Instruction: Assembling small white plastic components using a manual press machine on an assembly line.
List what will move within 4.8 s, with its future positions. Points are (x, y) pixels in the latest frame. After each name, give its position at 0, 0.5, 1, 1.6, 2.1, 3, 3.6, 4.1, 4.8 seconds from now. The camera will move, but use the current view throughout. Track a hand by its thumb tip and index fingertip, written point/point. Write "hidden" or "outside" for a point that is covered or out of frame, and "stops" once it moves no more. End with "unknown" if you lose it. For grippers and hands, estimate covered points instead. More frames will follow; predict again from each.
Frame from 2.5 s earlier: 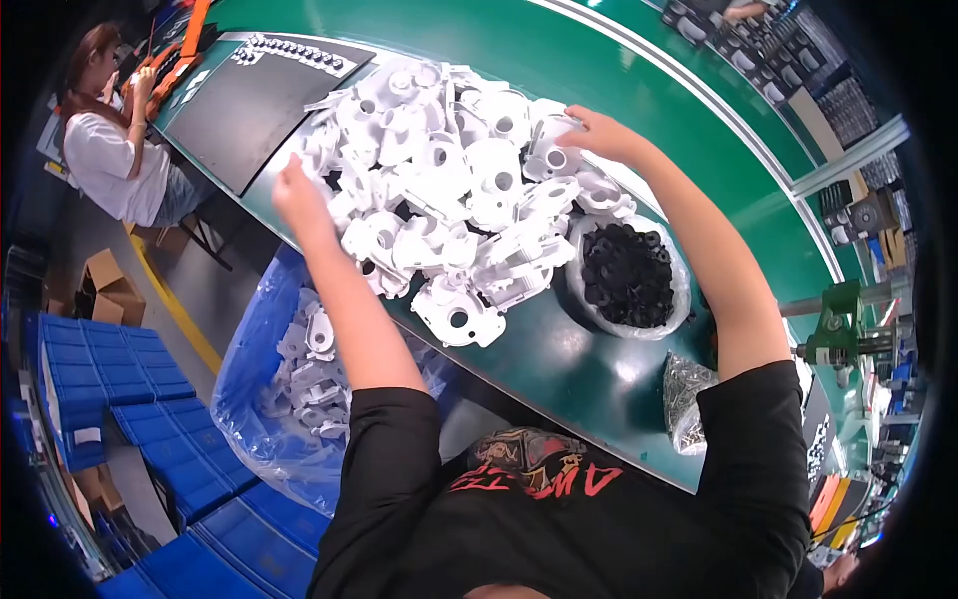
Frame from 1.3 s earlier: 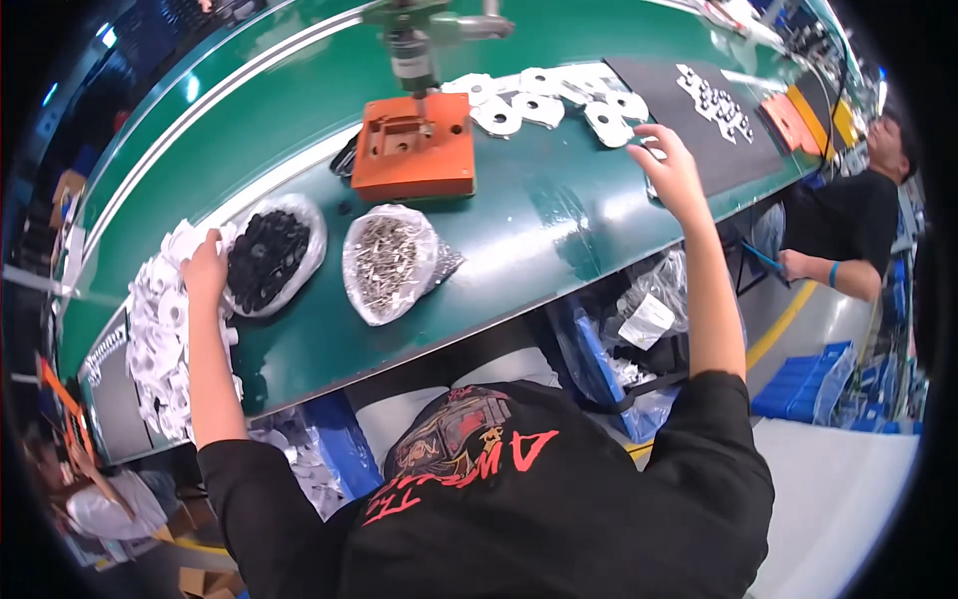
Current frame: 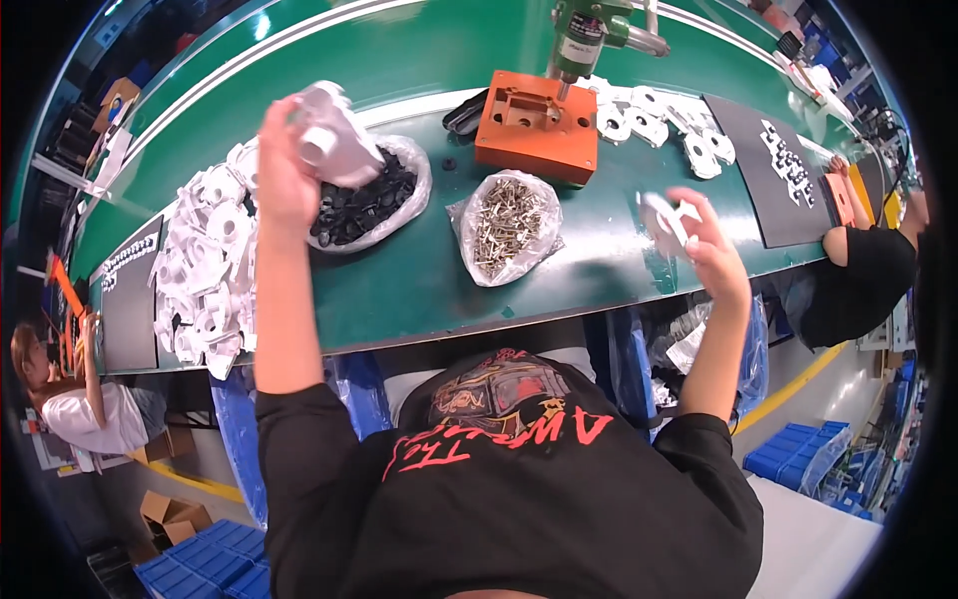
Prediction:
white plastic housing: (337, 135) (377, 222) (416, 234) (504, 163) (537, 113) (528, 109) (528, 109) (528, 109) (536, 107)
white plastic cover plate: (666, 225) (436, 262) (460, 254) (519, 201) hidden hidden hidden hidden hidden
small black round cap: hidden hidden hidden hidden hidden (370, 160) (403, 136) (549, 106) (544, 112)
small metal pin: hidden hidden hidden hidden hidden (506, 212) (574, 162) (597, 127) (557, 109)
left hand: (277, 114)/(294, 97) (337, 206)/(353, 171) (407, 194)/(399, 181) (506, 227)/(479, 212) (513, 122)/(516, 115) (376, 167)/(379, 152) (395, 133)/(385, 131) (551, 99)/(541, 95) (526, 125)/(513, 101)
right hand: (688, 247)/(671, 193) (442, 317)/(432, 227) (451, 304)/(460, 202) (531, 213)/(576, 112) (563, 239)/(561, 195) (516, 214)/(516, 207) (578, 164)/(576, 155) (601, 127)/(602, 125) (560, 108)/(560, 104)

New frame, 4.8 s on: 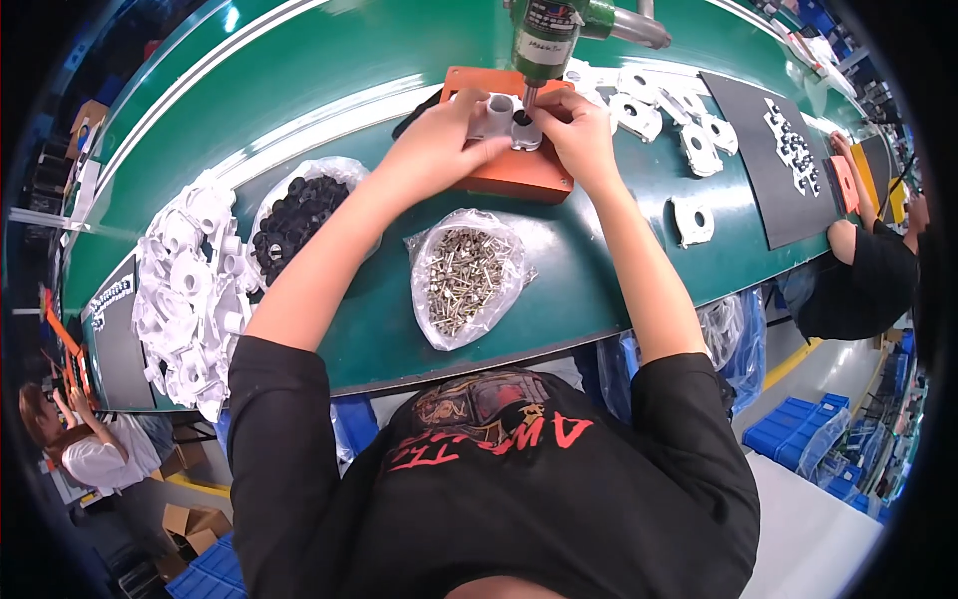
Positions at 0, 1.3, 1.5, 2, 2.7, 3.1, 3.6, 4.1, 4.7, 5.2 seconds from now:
white plastic housing: (500, 121) (488, 121) (461, 124) (490, 133) (360, 110) (443, 55) stops
white plastic housing: hidden hidden hidden hidden hidden hidden (211, 303) (304, 264) (363, 354) (393, 331)
white plastic cover plate: (693, 222) (693, 222) (693, 222) (693, 222) (693, 222) (677, 217) (656, 221) (566, 295) (398, 360) (420, 339)
metal press lever with red grip: (647, 9) outside outside (750, 61) outside stops
left hand: (492, 137)/(476, 106) (505, 184)/(516, 129) (540, 186)/(548, 129) (503, 143)/(481, 103) (402, 69)/(381, 65) (259, 202)/(249, 170) (210, 310)/(199, 304) (249, 286)/(266, 268) (424, 357)/(350, 283) (400, 336)/(372, 314)

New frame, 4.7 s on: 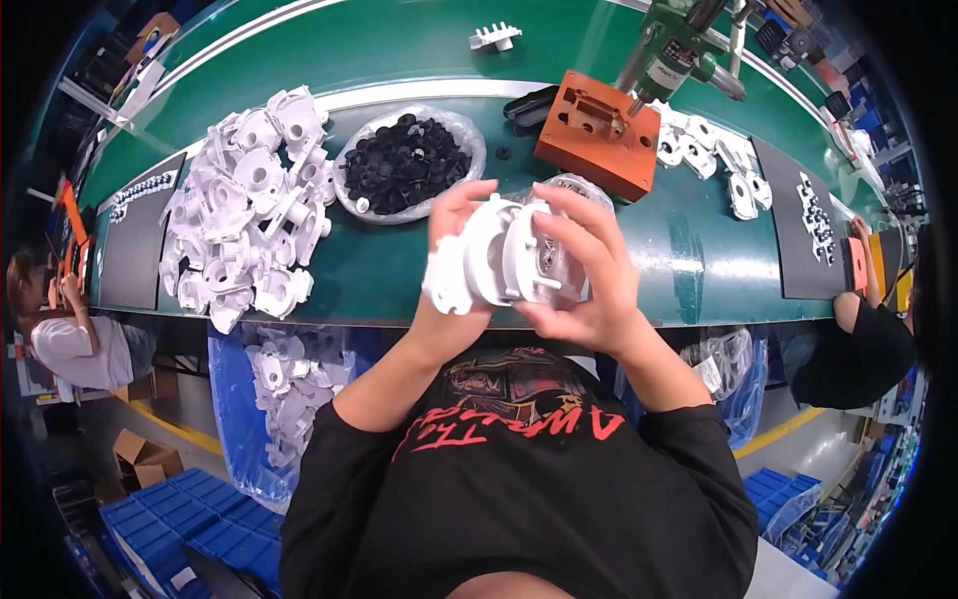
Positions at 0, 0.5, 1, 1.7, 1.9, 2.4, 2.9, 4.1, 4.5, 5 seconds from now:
white plastic housing: (476, 255) (512, 239) (537, 222) (593, 111) (610, 115) (614, 118) (596, 120) stops
white plastic cover plate: (528, 253) (543, 245) (557, 241) hidden hidden hidden hidden hidden hidden hidden
small black round cap: hidden hidden hidden hidden hidden hidden hidden (620, 95) (619, 126) (619, 126)
small metal pin: hidden hidden hidden hidden hidden hidden (552, 225) (600, 229) (643, 226) (647, 185)
left hand: (532, 270)/(492, 184) (510, 251)/(498, 220) (525, 232)/(508, 193) (558, 122)/(560, 110) (582, 117)/(584, 113) (592, 126)/(597, 122) (538, 103)/(544, 89) (612, 87)/(602, 84) (609, 113)/(608, 108) (618, 119)/(613, 112)
right hand: (520, 302)/(538, 218) (533, 273)/(552, 190) (539, 255)/(564, 172) (566, 239)/(572, 207) (551, 247)/(550, 221) (551, 240)/(553, 228) (562, 235)/(560, 225) (606, 237)/(605, 226) (649, 230)/(649, 224) (653, 192)/(651, 183)

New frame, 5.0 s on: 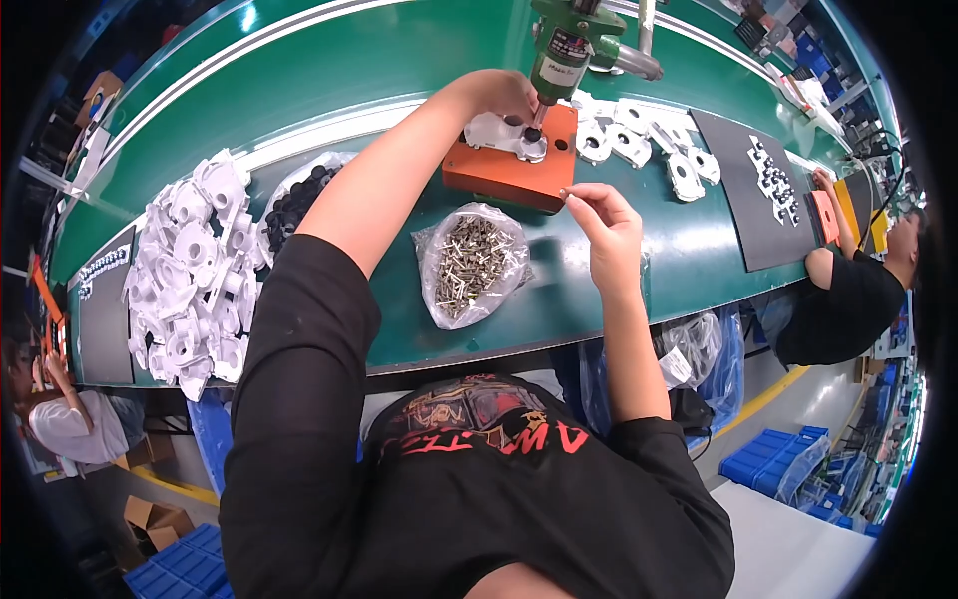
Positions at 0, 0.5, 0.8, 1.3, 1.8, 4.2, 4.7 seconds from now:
white plastic housing: (504, 135) (505, 129) (507, 128) (512, 128) (509, 128) (533, 132) (502, 121)
small metal pin: (564, 193) (547, 127) (538, 125) (541, 127) (538, 128) hidden hidden
metal press lever with red grip: (647, 27) (647, 27) (647, 27) (647, 27) (647, 27) (674, 45) (647, 16)
left hand: (532, 124)/(526, 117) (515, 171)/(501, 137) (511, 188)/(513, 135) (513, 188)/(505, 147) (515, 188)/(506, 149) (531, 142)/(509, 111) (508, 113)/(488, 91)
right hand: (571, 199)/(569, 190) (557, 127)/(553, 122) (543, 127)/(540, 123) (543, 131)/(546, 127) (540, 131)/(543, 127) outside (653, 181)/(678, 156)

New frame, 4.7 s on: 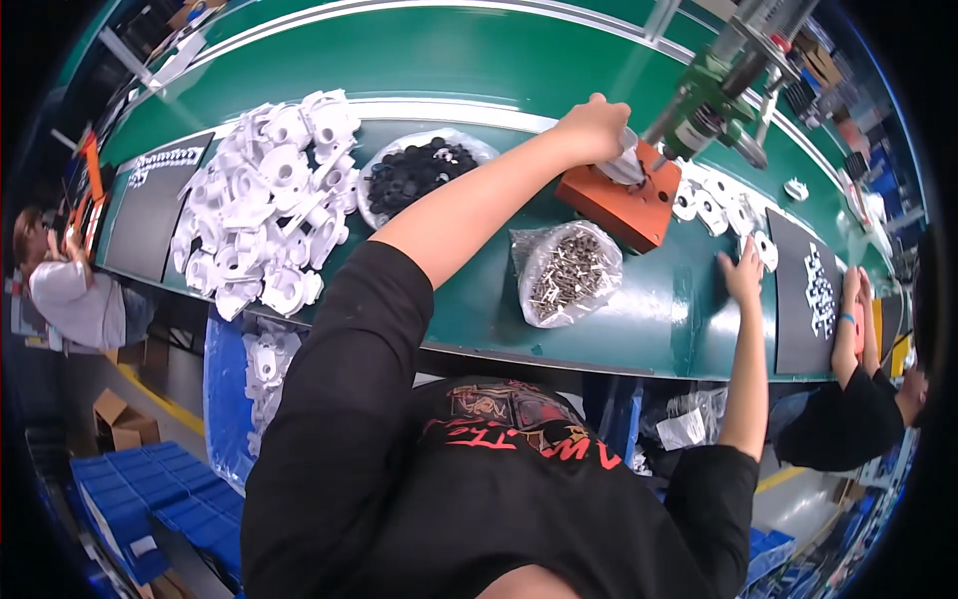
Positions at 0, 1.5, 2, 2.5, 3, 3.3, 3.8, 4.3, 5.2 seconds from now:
white plastic housing: (624, 159) (549, 42) stops
white plastic housing: hidden hidden hidden (485, 220) (559, 275) (554, 273) (592, 253) (617, 202) (628, 170)
white plastic cover plate: (747, 247) (699, 308) (672, 293) (672, 279) (586, 288) (581, 286) (599, 269) (598, 218) hidden
left hand: (628, 153)/(615, 128) (327, 238)/(321, 205) (298, 193)/(277, 178) (456, 192)/(474, 180) (536, 272)/(544, 241) (515, 257)/(538, 236) (553, 284)/(548, 242) (583, 194)/(580, 184) (606, 177)/(607, 174)
right hand: (720, 255)/(747, 238) (706, 296)/(721, 283) (657, 299)/(692, 290) (679, 285)/(692, 238) (579, 303)/(581, 227) (571, 304)/(582, 224) (573, 280)/(610, 204) (593, 290)/(623, 229) (562, 295)/(564, 271)

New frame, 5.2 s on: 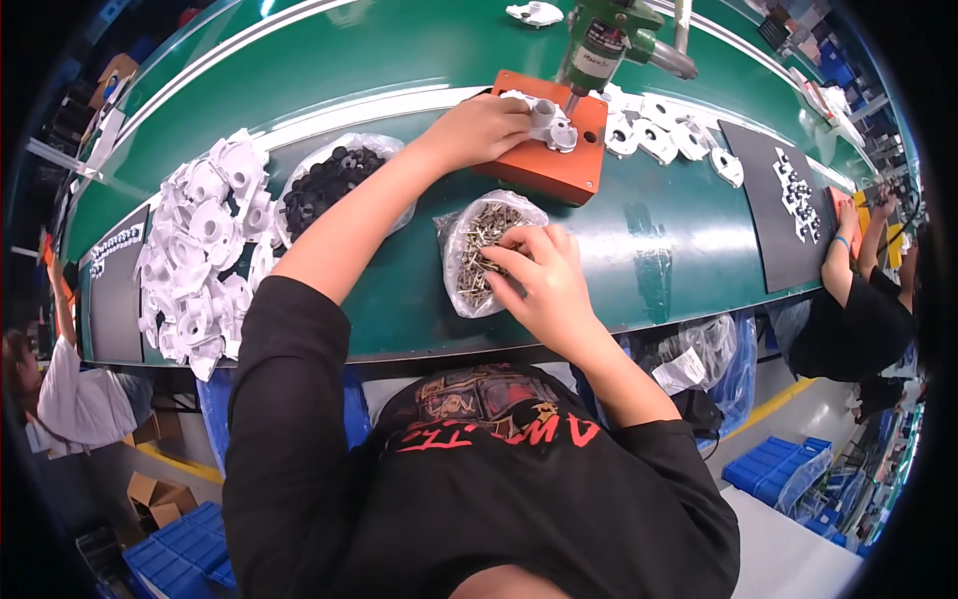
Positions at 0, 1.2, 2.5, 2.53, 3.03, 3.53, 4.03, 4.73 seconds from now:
small black round cap: hidden (306, 190) (553, 107) (553, 107) (564, 114) (561, 129) stops
small metal pin: (484, 255) (551, 220) (647, 229) (647, 229) (632, 216) (627, 216) (611, 162) (568, 120)
left hand: (520, 136)/(521, 133) (315, 193)/(298, 189) (553, 94)/(550, 94) (553, 96)/(550, 96) (567, 106)/(564, 100) (555, 112)/(558, 100) (548, 138)/(556, 130) (536, 158)/(542, 132)
right hand: (497, 277)/(490, 251) (552, 220)/(544, 214) (655, 231)/(659, 220) (654, 231)/(657, 220) (641, 216)/(643, 206) (634, 216)/(635, 205) (611, 168)/(614, 162) (570, 120)/(574, 115)

